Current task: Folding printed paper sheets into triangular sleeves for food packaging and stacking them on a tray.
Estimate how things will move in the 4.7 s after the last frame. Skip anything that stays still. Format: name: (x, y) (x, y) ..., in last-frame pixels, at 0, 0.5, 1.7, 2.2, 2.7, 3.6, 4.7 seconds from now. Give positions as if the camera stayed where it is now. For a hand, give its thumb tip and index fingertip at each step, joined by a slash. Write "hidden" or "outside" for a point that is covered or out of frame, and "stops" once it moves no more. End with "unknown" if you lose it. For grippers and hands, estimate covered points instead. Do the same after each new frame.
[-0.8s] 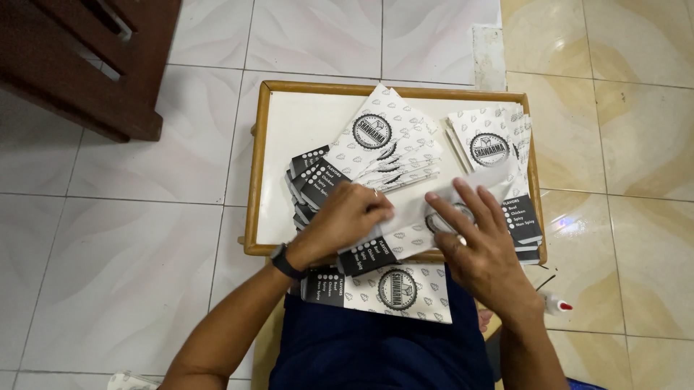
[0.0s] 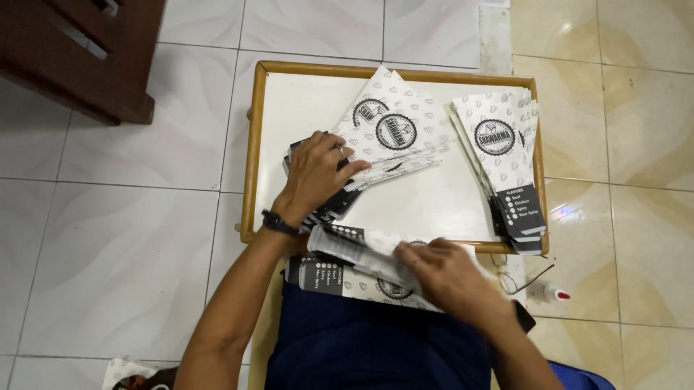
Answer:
folded printed paper sheet: (385, 260) (365, 274) hidden hidden hidden hidden hidden
stack of flat printed paper sheets: (363, 284) (359, 279) (298, 307) (264, 294) (278, 268) stops
left hand: (368, 167)/(349, 158) (349, 307)/(353, 245) (295, 314)/(291, 275) (288, 302)/(245, 292) (311, 262)/(307, 259) (264, 213)/(228, 197) (319, 195)/(276, 161)
right hand: (421, 283)/(392, 247) (385, 313)/(369, 262) (352, 329)/(338, 267) (333, 159)/(323, 123) (338, 190)/(330, 139) (563, 205)/(548, 210) (571, 215)/(585, 212)

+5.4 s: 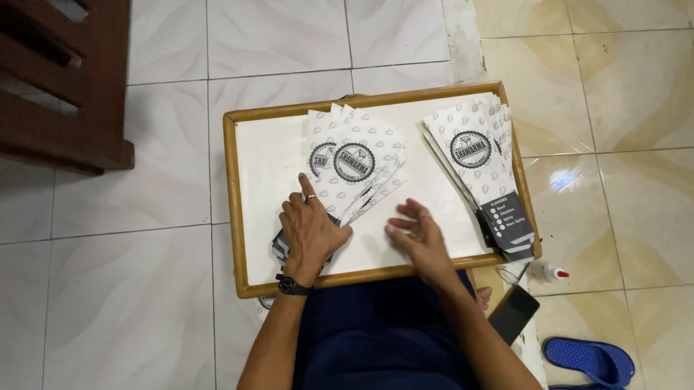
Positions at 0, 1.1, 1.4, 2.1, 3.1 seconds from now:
fanned pile of triangular paper sleeves: (336, 190) (311, 185) (309, 185) (342, 162) (352, 153)
left hand: (343, 231)/(300, 176) (300, 207)/(260, 179) (301, 213)/(272, 189) (318, 182)/(319, 148) (333, 193)/(326, 128)
right hand: (385, 231)/(408, 201) (474, 192)/(513, 190) (472, 194)/(514, 186) (453, 203)/(516, 162) (457, 201)/(519, 165)

